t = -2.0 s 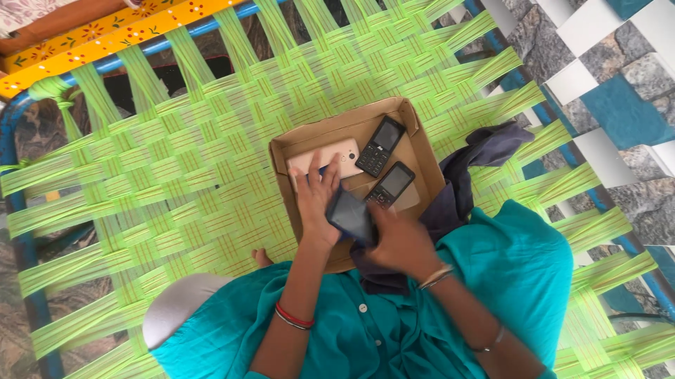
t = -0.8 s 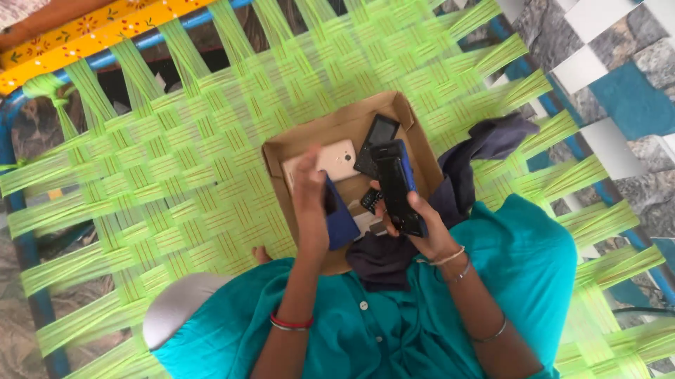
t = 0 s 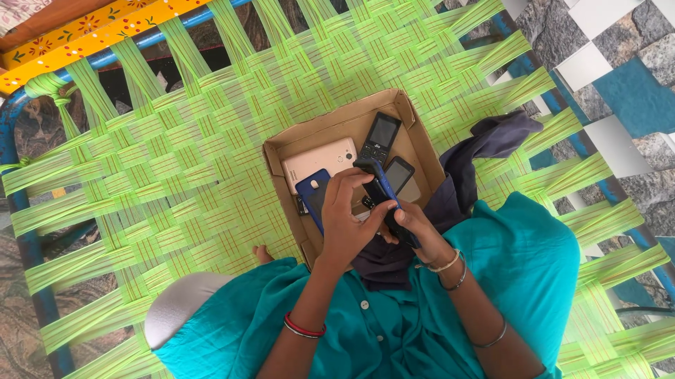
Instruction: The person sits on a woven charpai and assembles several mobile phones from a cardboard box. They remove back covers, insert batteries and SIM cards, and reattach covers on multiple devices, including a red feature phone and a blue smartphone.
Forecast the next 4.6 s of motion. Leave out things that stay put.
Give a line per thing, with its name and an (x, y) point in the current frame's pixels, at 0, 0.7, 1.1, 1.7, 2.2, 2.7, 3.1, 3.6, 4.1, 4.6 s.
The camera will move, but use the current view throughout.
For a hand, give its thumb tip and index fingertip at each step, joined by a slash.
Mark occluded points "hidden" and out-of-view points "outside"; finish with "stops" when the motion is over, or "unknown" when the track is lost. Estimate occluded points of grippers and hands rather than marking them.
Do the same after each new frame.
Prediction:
blue smartphone with open back: (386, 200) (377, 199) (369, 199) (401, 184) (391, 188) (381, 212) (341, 187) (348, 200) (346, 196) (345, 196)
black phone battery: (377, 191) (369, 193) (363, 194) (355, 197) (343, 199) hidden hidden hidden hidden hidden
left hand: (393, 203)/(369, 178) (383, 208)/(359, 174) (373, 198)/(352, 188) (364, 208)/(348, 186) (319, 194)/(318, 175) (369, 228)/(367, 186) (337, 189)/(331, 187) (345, 205)/(342, 201) (341, 213)/(332, 192) (365, 219)/(358, 186)
right hand: (402, 210)/(379, 223) (390, 210)/(373, 222) (383, 219)/(365, 207) (431, 177)/(377, 184) (394, 198)/(401, 170) (384, 192)/(405, 200) (434, 172)/(436, 168) (476, 178)/(472, 167) (390, 265)/(391, 263) (409, 207)/(405, 213)

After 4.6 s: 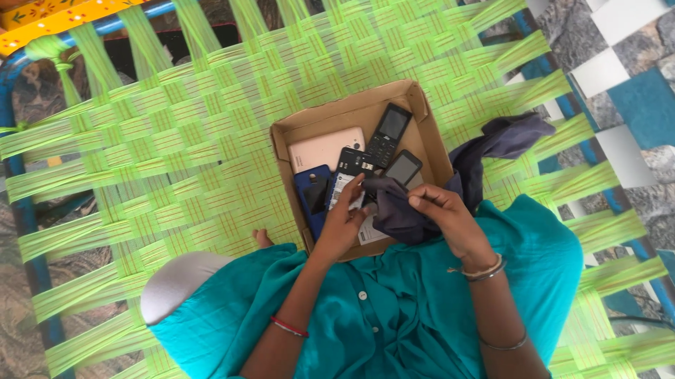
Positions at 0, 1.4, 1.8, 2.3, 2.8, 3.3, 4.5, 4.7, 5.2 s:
blue smartphone with open back: (349, 182) (349, 182) (349, 182) (349, 182) (349, 182) (347, 184) (347, 201) (363, 206) (359, 206)
left hand: (367, 210)/(361, 177) (383, 220)/(384, 226) (365, 205)/(371, 222) (372, 204)/(375, 221) (375, 229)/(368, 224) (362, 197)/(329, 172) (308, 190)/(367, 184) (327, 189)/(377, 191) (325, 193)/(374, 191)
right hand: (413, 201)/(408, 206) (409, 200)/(400, 211) (386, 221)/(385, 229) (403, 208)/(391, 217) (384, 208)/(371, 211) (382, 214)/(379, 209) (355, 241)/(351, 226) (364, 233)/(359, 218) (374, 223)/(367, 206)

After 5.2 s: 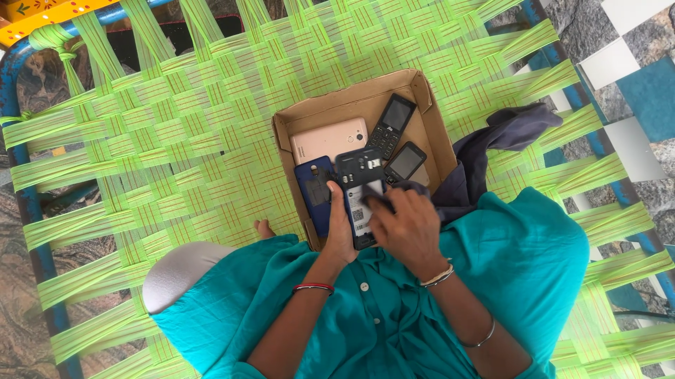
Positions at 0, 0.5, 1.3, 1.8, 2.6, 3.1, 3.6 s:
left hand: (329, 184)/(378, 182) (326, 187)/(374, 183) (326, 186)/(372, 182) (330, 186)/(373, 184) (326, 189)/(366, 183) (332, 187)/(369, 184) (346, 180)/(375, 189)

